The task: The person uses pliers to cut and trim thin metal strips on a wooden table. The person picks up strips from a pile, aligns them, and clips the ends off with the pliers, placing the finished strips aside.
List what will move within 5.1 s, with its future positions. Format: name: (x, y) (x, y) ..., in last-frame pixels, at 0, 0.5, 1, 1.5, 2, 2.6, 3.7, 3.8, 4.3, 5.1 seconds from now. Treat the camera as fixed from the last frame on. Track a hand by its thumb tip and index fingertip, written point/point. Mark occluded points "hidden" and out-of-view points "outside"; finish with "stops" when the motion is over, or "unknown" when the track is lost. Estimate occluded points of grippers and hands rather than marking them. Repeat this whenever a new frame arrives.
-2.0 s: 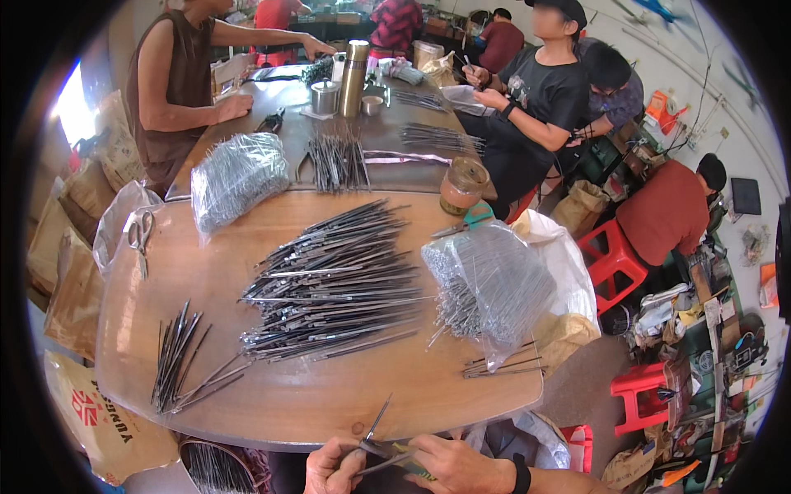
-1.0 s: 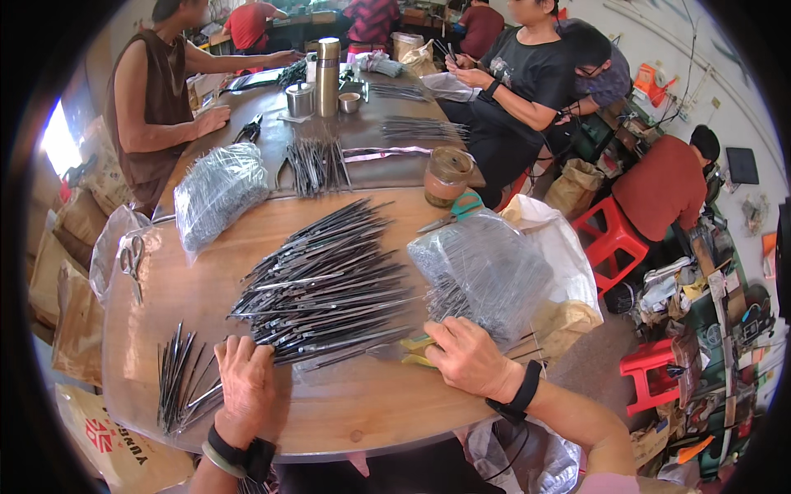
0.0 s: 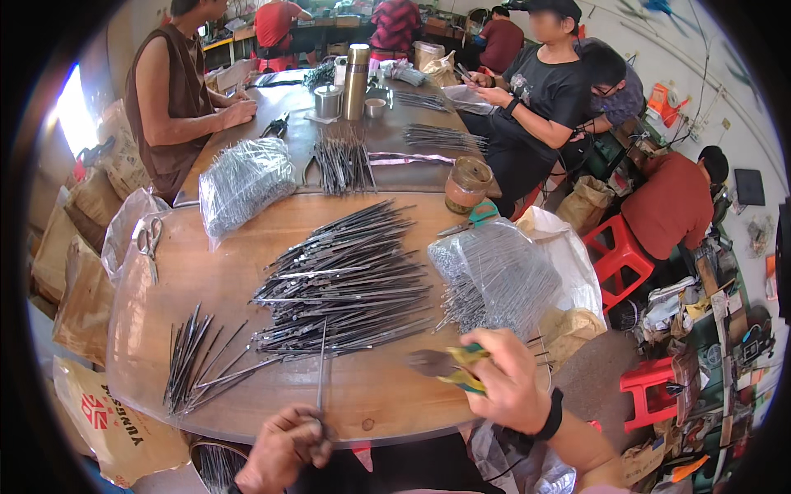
yellow and green pliers: (457, 366) (533, 343) (509, 361) (463, 386) (449, 387) (411, 444) (400, 449) (421, 439) (432, 455) (422, 333)
hinged metal strip pair: (321, 389) (344, 420) (363, 435) (381, 440) (380, 446) (365, 444) (387, 442) (375, 443) (398, 447) (235, 393)
thin metal wire: hidden (448, 404) (435, 421) (418, 435) (407, 436) hidden hidden hidden hidden hidden
left hand: (314, 427)/(317, 413) (358, 438)/(363, 424) (380, 451)/(379, 440) (387, 458)/(384, 459) (386, 460)/(386, 452) (391, 471)/(395, 463) (398, 457)/(404, 463) (391, 450)/(398, 456) (384, 453)/(390, 449) (206, 392)/(204, 379)
right hand: (468, 373)/(472, 362) (517, 377)/(515, 360) (490, 399)/(488, 386) (435, 427)/(433, 418) (425, 429)/(424, 418) (438, 441)/(440, 438) (438, 447)/(433, 441) (442, 439)/(442, 431) (442, 485)/(435, 459) (451, 347)/(450, 339)

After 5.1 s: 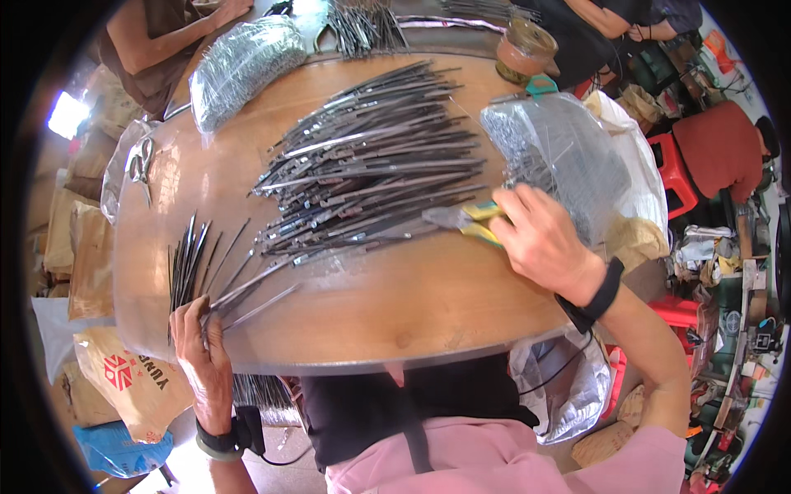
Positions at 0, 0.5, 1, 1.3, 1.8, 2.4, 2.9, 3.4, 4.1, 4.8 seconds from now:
yellow and green pliers: (472, 220) (469, 242) (459, 88) (551, 91) (521, 256) (639, 252) (652, 257) (620, 278) (453, 328) (450, 365)
hinged metal strip pair: hidden hidden hidden hidden hidden (282, 253) (312, 337) (404, 364) (417, 369) (425, 381)
thin metal wire: hidden hidden hidden (487, 146) (446, 334) (533, 291) (540, 319) (491, 356) (444, 369) (426, 421)
left hand: (205, 321)/(200, 305) (341, 272)/(348, 255) (348, 272)/(353, 258) (416, 326)/(394, 247) (406, 359)/(417, 339) (257, 255)/(264, 244) (313, 357)/(306, 319) (422, 384)/(422, 374) (429, 401)/(429, 396) (459, 393)/(463, 387)
right hand: (509, 241)/(509, 230) (514, 254)/(515, 244) (467, 125)/(485, 121) (483, 163)/(487, 149) (464, 328)/(467, 310) (604, 291)/(609, 278) (607, 303)/(608, 287) (575, 335)/(571, 320) (485, 350)/(474, 334) (491, 379)/(483, 366)

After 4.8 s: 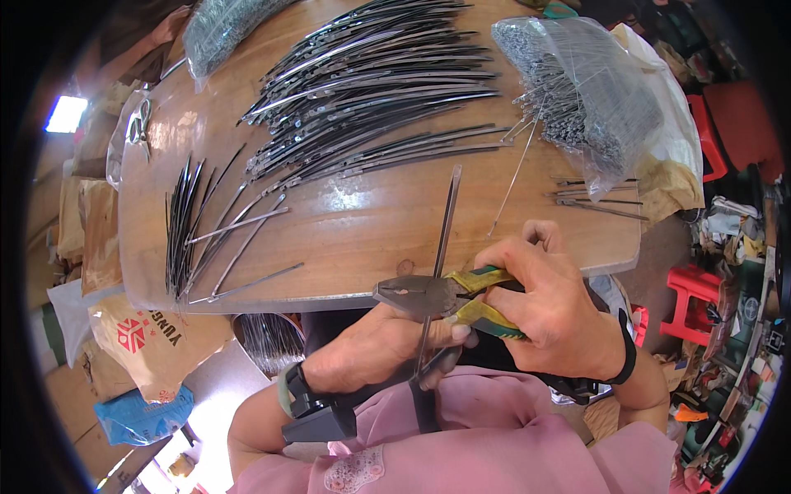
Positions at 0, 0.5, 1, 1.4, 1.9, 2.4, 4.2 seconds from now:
yellow and green pliers: (457, 300) (511, 303) (477, 317) (480, 240) (428, 198) (572, 197) (671, 210)
hinged metal strip pair: (429, 319) (445, 306) (426, 299) (245, 303) hidden hidden hidden
left hand: (467, 335)/(473, 329) (437, 315)/(450, 316) (413, 310)/(423, 309) (237, 289)/(240, 285) (391, 273)/(380, 209) (412, 268)/(440, 251) (296, 237)/(297, 214)
right hand: (505, 320)/(496, 304) (511, 349)/(510, 312) (493, 349)/(498, 322) (510, 260)/(514, 239) (441, 275)/(418, 225) (526, 254)/(527, 239) (650, 235)/(665, 221)

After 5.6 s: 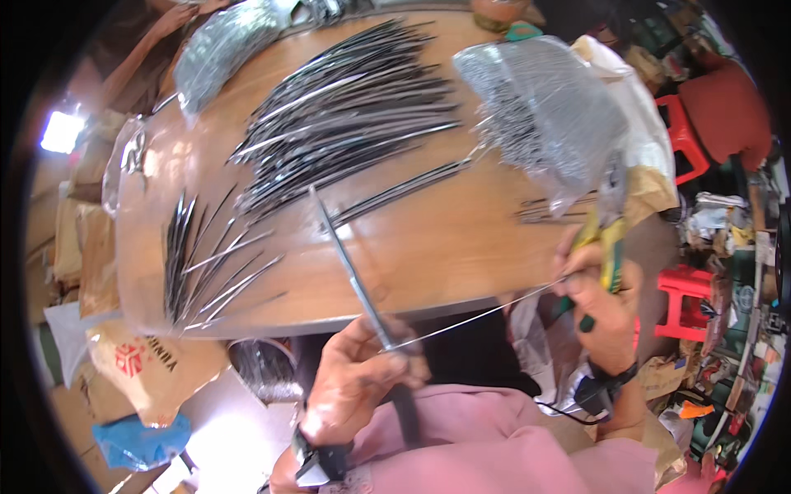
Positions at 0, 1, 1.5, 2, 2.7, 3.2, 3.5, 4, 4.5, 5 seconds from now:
yellow and green pliers: (603, 232) (544, 251) (446, 297) (424, 318) (468, 334) (426, 355) (369, 329) (422, 156) (618, 200) (580, 245)
hinged metal strip pair: (371, 315) (382, 336) (395, 345) (389, 353) (400, 334) (382, 340) (317, 322) (225, 278) hidden hidden
hinged metal strip pair: (393, 191) (393, 191) (393, 191) (393, 191) (393, 191) (393, 191) (393, 191) (393, 191) (352, 207) (289, 302)
thin metal wire: (476, 317) (454, 321) (430, 341) (393, 378) hidden hidden hidden hidden hidden hidden
thin metal wire: hidden hidden hidden hidden hidden hidden hidden hidden (513, 227) (579, 288)
left hand: (392, 372)/(389, 334) (396, 363)/(390, 366) (407, 374)/(407, 367) (385, 363)/(400, 335) (392, 340)/(406, 340) (376, 352)/(382, 353) (321, 328)/(325, 333) (286, 319)/(271, 274) (323, 241)/(326, 224) (285, 344)/(290, 325)
right hand: (556, 292)/(550, 279) (524, 288)/(521, 282) (475, 321)/(467, 300) (474, 333)/(457, 315) (471, 370)/(464, 339) (449, 385)/(452, 356) (405, 366)/(403, 328) (464, 169)/(464, 159) (571, 226)/(576, 217) (592, 270)/(582, 252)

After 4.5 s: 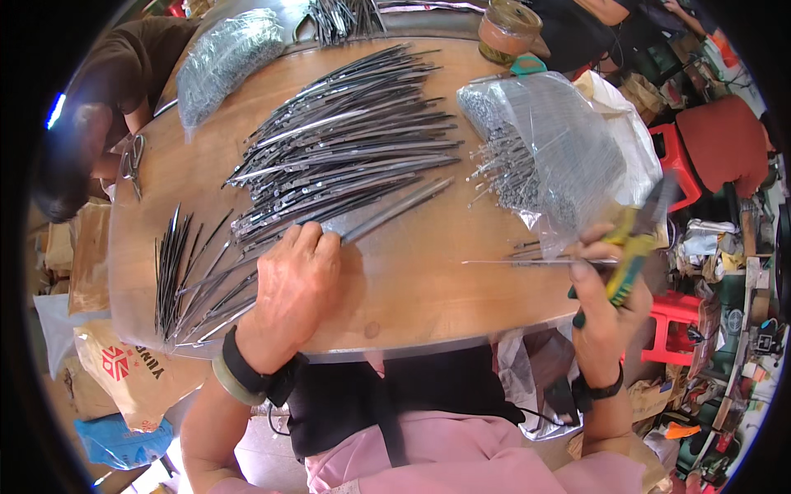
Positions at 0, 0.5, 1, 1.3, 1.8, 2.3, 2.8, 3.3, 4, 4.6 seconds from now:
yellow and green pliers: (630, 245) (587, 280) (580, 265) (485, 287) (467, 315) (432, 322) (424, 347) (417, 355) (453, 360) (462, 316)
hinged metal strip pair: (365, 228) (299, 327) (377, 351) (394, 342) (390, 355) (390, 361) (389, 378) (384, 379) (407, 348) (238, 346)
thin metal wire: (525, 262) (582, 321) (457, 342) (434, 342) (422, 356) (409, 360) (364, 402) (363, 411) hidden hidden
left hand: (331, 258)/(335, 241) (289, 363)/(294, 344) (390, 372)/(388, 359) (398, 374)/(395, 361) (395, 385)/(395, 381) (385, 381)/(397, 369) (388, 371)/(408, 363) (407, 377)/(419, 375) (394, 359)/(401, 348) (251, 346)/(248, 335)
right hand: (582, 266)/(587, 257) (596, 305)/(588, 287) (530, 324)/(536, 310) (446, 340)/(450, 316) (463, 344)/(464, 327) (465, 344)/(455, 324) (459, 359)/(443, 345) (442, 364)/(438, 354) (459, 397)/(453, 361) (446, 356)/(451, 332)

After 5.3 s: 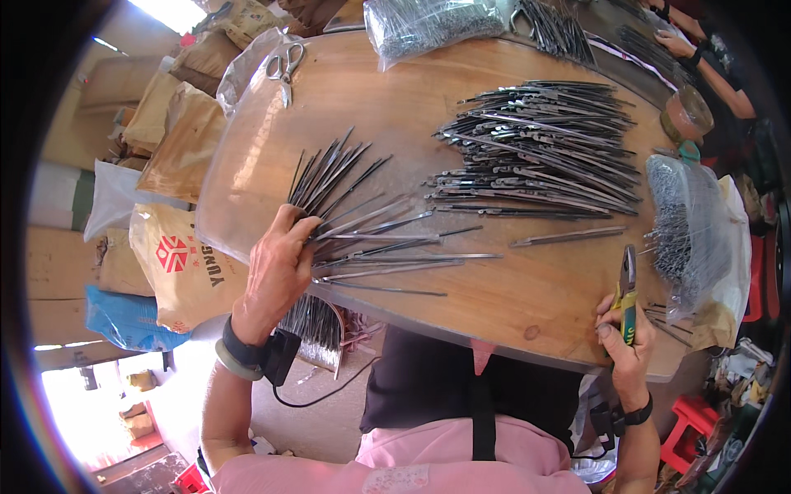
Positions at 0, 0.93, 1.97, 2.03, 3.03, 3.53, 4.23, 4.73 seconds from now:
yellow and green pliers: (627, 300) (692, 243) (631, 248) (622, 244) (712, 344) (673, 340) (601, 347) (577, 346)
hinged metal strip pair: (569, 236) (557, 237) (511, 292) (510, 291) (543, 345) (522, 354) (523, 362) (521, 372)
thin metal wire: hidden hidden hidden hidden (684, 359) (593, 363) (552, 373) (544, 378)
left hand: (306, 247)/(318, 223) (512, 256)/(521, 243) (457, 319)/(455, 319) (457, 320)/(455, 321) (532, 381)/(545, 357) (521, 375)/(526, 360) (516, 383)/(515, 381) (507, 390)/(520, 382)
right hand: (600, 329)/(603, 328) (672, 262)/(676, 253) (650, 272)/(654, 261) (642, 268)/(647, 261) (699, 363)/(702, 345) (625, 370)/(629, 358) (581, 375)/(589, 358) (589, 368)/(592, 354)

